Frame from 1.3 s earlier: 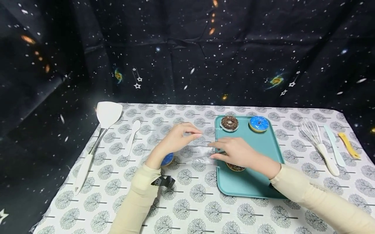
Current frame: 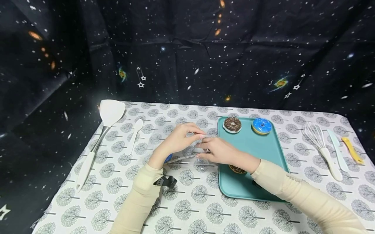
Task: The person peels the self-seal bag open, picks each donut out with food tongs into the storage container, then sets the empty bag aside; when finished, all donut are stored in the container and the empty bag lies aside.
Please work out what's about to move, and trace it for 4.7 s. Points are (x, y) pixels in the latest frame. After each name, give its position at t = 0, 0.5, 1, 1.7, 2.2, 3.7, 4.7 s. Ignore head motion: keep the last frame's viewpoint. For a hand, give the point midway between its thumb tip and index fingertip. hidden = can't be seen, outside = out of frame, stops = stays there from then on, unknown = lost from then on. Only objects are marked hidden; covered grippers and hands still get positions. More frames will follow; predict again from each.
clear plastic self-seal bag: (187, 155) (187, 155) (188, 154) (193, 153) (195, 151) (197, 156) (197, 155)
metal food tongs: (192, 154) (192, 155) (202, 151) (235, 151) (270, 156) (308, 175) (306, 155)
blue frosted donut: (167, 157) (167, 157) (173, 155) (206, 147) (237, 146) (267, 166) (267, 166)
left hand: (202, 135) (201, 135) (199, 134) (198, 135) (200, 138) (201, 144) (199, 140)
right hand: (193, 152) (193, 153) (204, 152) (241, 153) (277, 161) (313, 178) (306, 159)

